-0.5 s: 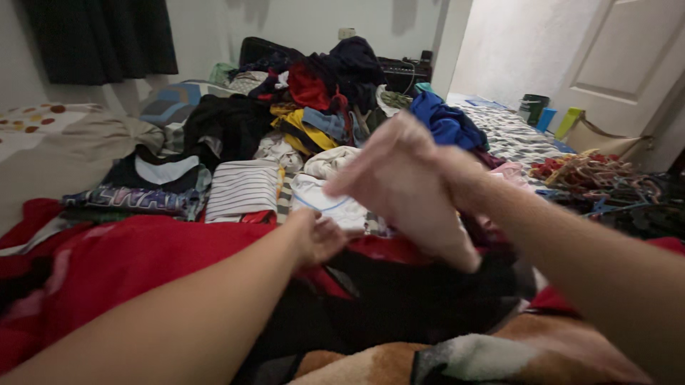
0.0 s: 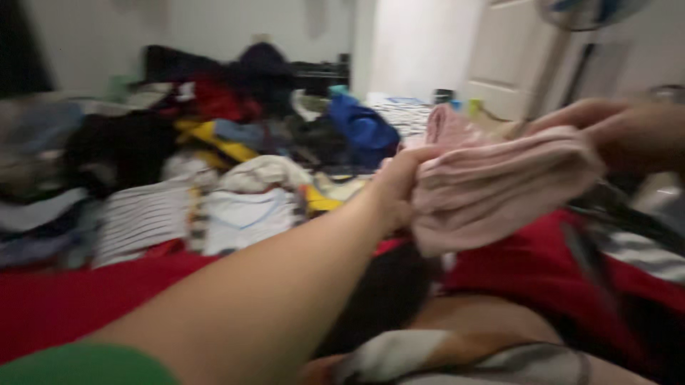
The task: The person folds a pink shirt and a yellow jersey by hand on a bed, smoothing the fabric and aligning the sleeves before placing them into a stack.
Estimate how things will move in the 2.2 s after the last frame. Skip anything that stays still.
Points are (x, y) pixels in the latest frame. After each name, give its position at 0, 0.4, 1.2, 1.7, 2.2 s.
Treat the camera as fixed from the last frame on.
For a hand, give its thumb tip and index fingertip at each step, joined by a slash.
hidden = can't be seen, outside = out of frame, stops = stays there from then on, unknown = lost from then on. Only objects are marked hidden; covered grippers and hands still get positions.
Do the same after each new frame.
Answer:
pale pink folded garment: (498, 187) (552, 252) (504, 254) (504, 254) hidden
left hand: (448, 152)/(472, 155) (515, 206)/(518, 218) (382, 168)/(384, 172) (349, 163)/(351, 165) (338, 180)/(343, 185)
right hand: (547, 147)/(517, 140) (576, 195)/(556, 188) (391, 172)/(382, 174) (359, 166)/(353, 162) (365, 159)/(360, 150)

